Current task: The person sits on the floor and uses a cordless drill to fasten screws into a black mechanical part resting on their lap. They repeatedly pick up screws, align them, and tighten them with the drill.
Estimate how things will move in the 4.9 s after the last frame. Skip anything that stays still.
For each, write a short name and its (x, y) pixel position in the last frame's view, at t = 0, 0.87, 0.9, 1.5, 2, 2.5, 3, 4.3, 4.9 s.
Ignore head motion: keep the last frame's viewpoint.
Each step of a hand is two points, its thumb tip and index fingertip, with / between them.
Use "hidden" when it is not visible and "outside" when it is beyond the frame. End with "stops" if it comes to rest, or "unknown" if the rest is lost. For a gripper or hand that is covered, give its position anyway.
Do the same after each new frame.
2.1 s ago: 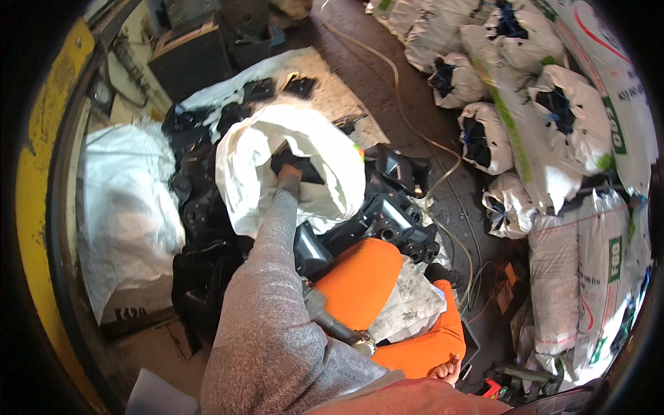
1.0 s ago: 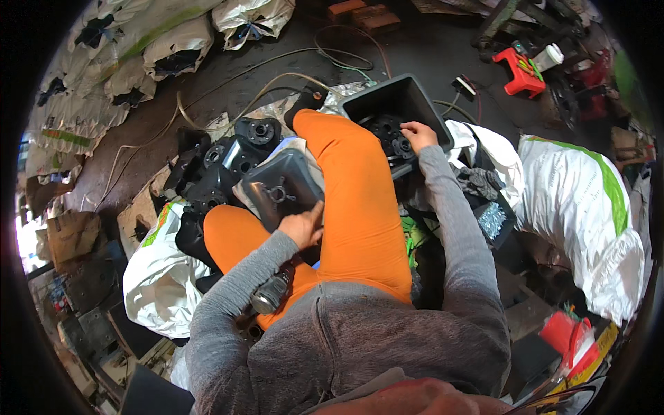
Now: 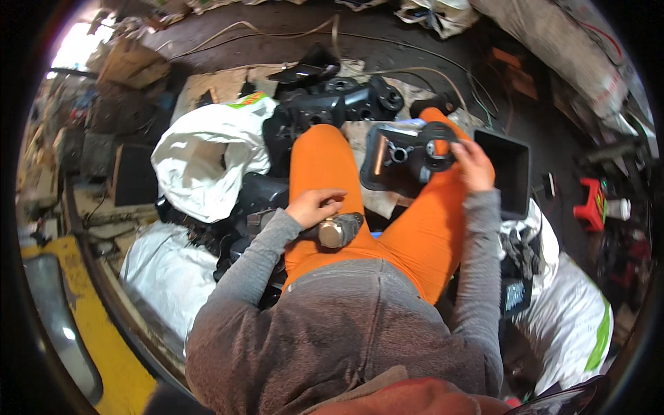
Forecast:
grey cordless drill: (338, 229) (329, 225) (329, 220) (348, 195) (337, 180) (343, 132) (353, 119) (358, 134) (369, 111)
black square plastic horn: (397, 158) (397, 158) (397, 158) (397, 158) (397, 158) (391, 160) (391, 157) (386, 161) (382, 141)
black round flange with holes: (437, 146) (397, 157) (397, 157) (397, 157) (397, 157) (387, 161) (386, 153) (384, 161) (378, 144)
left hand: (338, 206)/(344, 195) (326, 238)/(342, 213) (327, 236)/(343, 210) (346, 222)/(369, 186) (342, 204)/(357, 177) (348, 155)/(353, 132) (349, 146)/(355, 129) (353, 153)/(358, 137) (371, 135)/(365, 125)
right hand: (458, 146)/(460, 142) (438, 182)/(441, 160) (437, 183)/(442, 161) (422, 198)/(447, 162) (411, 184)/(426, 153) (404, 160)/(401, 159) (402, 143)/(400, 141) (396, 156)/(403, 157) (383, 142)/(390, 143)

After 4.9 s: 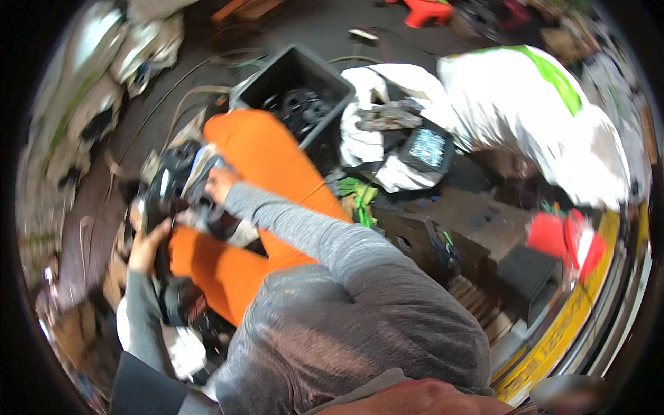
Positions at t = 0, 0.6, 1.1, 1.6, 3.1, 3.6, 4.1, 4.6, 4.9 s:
grey cordless drill: (156, 207) (199, 279) (231, 283) (233, 283) (195, 294) (195, 296) (199, 300) (202, 304) (177, 282)
handful of small silver screws: hidden hidden (421, 147) (433, 151) (253, 217) (250, 218) (249, 222) (250, 227) (259, 225)
left hand: (169, 222)/(165, 216) (209, 294)/(199, 273) (234, 297)/(219, 272) (236, 297)/(220, 272) (215, 306)/(195, 277) (213, 307)/(193, 279) (217, 313)/(192, 281) (215, 313)/(196, 283) (194, 295)/(178, 269)
right hand: (206, 189)/(211, 181) (321, 128)/(324, 110) (414, 154)/(422, 140) (428, 150)/(429, 146) (246, 199)/(241, 205) (244, 203)/(238, 208) (241, 208)/(237, 215) (237, 216)/(235, 223) (245, 207)/(238, 211)

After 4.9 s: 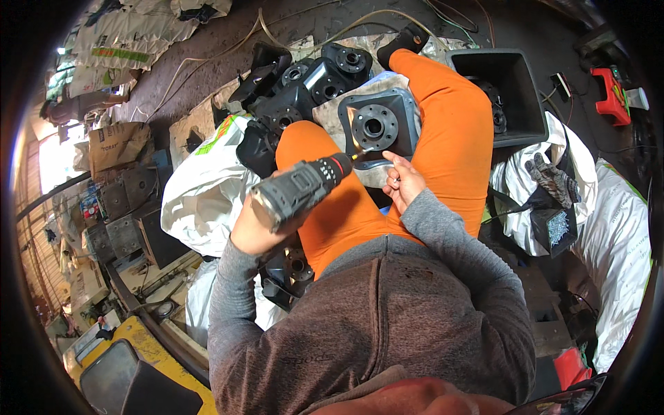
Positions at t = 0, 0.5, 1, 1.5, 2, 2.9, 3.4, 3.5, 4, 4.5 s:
grey cordless drill: (296, 191) (319, 155) (325, 154) (325, 154) (332, 162) (328, 209) (330, 214) (331, 214) (339, 220) (320, 206)
handful of small silver screws: (396, 182) hidden hidden hidden hidden (394, 177) (389, 173) (389, 173) (386, 173) (379, 166)
left hand: (307, 215)/(306, 180) (312, 180)/(314, 153) (319, 179)/(323, 146) (317, 177)/(327, 138) (332, 182)/(338, 145) (341, 234)/(340, 192) (336, 232)/(339, 197) (337, 233)/(340, 195) (341, 239)/(337, 187) (327, 230)/(328, 190)
right hand: (396, 157)/(384, 154) (396, 139)/(392, 134) (388, 140)/(385, 137) (388, 140)/(384, 138) (389, 146)/(384, 145) (395, 159)/(388, 148) (390, 156)/(386, 145) (391, 156)/(386, 145) (386, 155)/(383, 145) (381, 154)/(377, 146)

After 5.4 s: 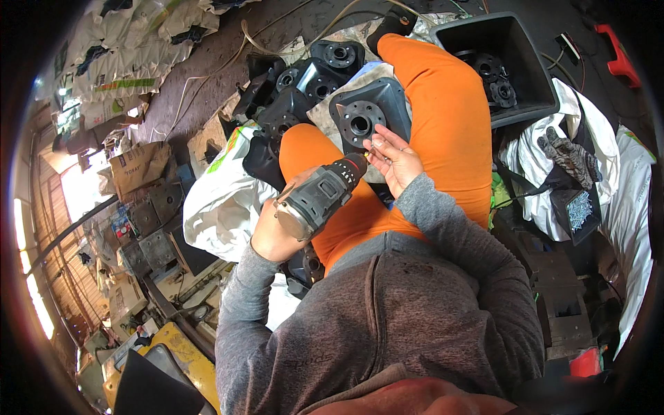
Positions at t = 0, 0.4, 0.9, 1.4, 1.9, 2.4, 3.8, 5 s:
grey cordless drill: (316, 197) (322, 203) (341, 214) (324, 169) (339, 175) (339, 160) (304, 210) (309, 145)
handful of small silver screws: (378, 156) (377, 156) (375, 158) hidden hidden hidden (385, 184) hidden
left hand: (321, 218)/(324, 177) (326, 221)/(324, 179) (334, 233)/(331, 183) (322, 195)/(323, 163) (337, 181)/(342, 140) (339, 175)/(341, 144) (305, 247)/(304, 221) (310, 167)/(311, 130)
right hand: (376, 141)/(375, 129) (374, 143)/(375, 131) (373, 145)/(373, 136) (381, 146)/(375, 146) (372, 144)/(367, 153) (375, 143)/(368, 147) (380, 175)/(372, 171) (377, 131)/(383, 132)

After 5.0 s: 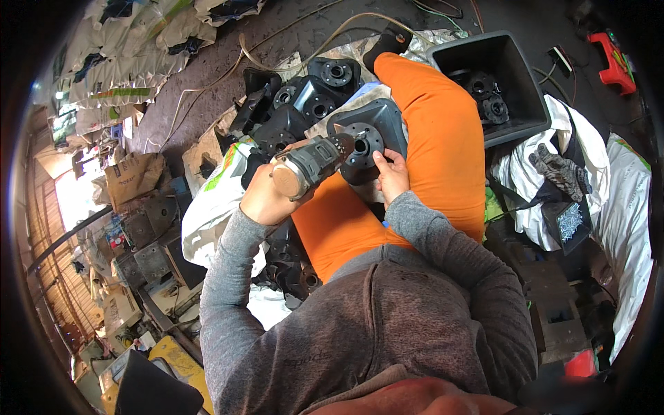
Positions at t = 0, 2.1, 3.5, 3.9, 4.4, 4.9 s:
grey cordless drill: (308, 166) (339, 241) stops
black square plastic horn: (368, 138) (286, 107) hidden hidden (291, 41) (291, 41)
black round flange with holes: (361, 145) (273, 115) hidden hidden hidden hidden
black square plastic horn: hidden (252, 197) (296, 151) (360, 145) stops
black round flange with holes: hidden hidden hidden (471, 90) (465, 90) (375, 136)
left hand: (311, 190)/(312, 153) (262, 186)/(255, 186) (286, 193)/(286, 168) (358, 201)/(378, 181) (362, 184)/(372, 173) (323, 209)/(324, 192)
right hand: (374, 152)/(380, 152) (273, 102)/(281, 100) (527, 104)/(528, 103) (476, 91)/(478, 83) (471, 86)/(472, 77) (389, 115)/(392, 112)

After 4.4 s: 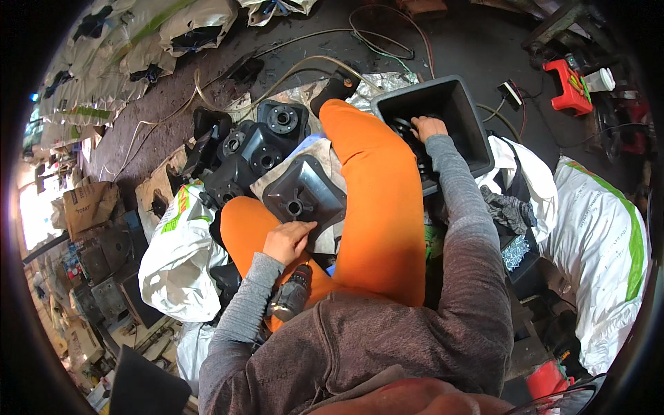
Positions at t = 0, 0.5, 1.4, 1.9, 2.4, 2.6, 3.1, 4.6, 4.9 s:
grey cordless drill: (292, 294) (292, 294) (252, 284) (266, 287) (290, 300) (263, 284) (241, 248) (243, 226) (250, 230)
black round flange with holes: (410, 133) (316, 189) (291, 207) (291, 207) (291, 207) (291, 207) (298, 202) stops
handful of small silver screws: hidden hidden (331, 227) (329, 237) (326, 241) (321, 234) hidden hidden hidden
left hand: (304, 235)/(314, 224) (268, 260)/(268, 243) (263, 310)/(246, 280) (270, 308)/(259, 277) (277, 313)/(272, 280) (265, 304)/(250, 267) (242, 271)/(234, 234) (240, 248)/(237, 227) (249, 245)/(248, 219)
right hand: (416, 129)/(418, 119) (329, 170)/(333, 165) (332, 215)/(322, 205) (323, 221)/(322, 216) (320, 221)/(313, 217) (322, 216)/(312, 212) (311, 192)/(318, 193) (312, 204)/(320, 209) (314, 206)/(324, 211)

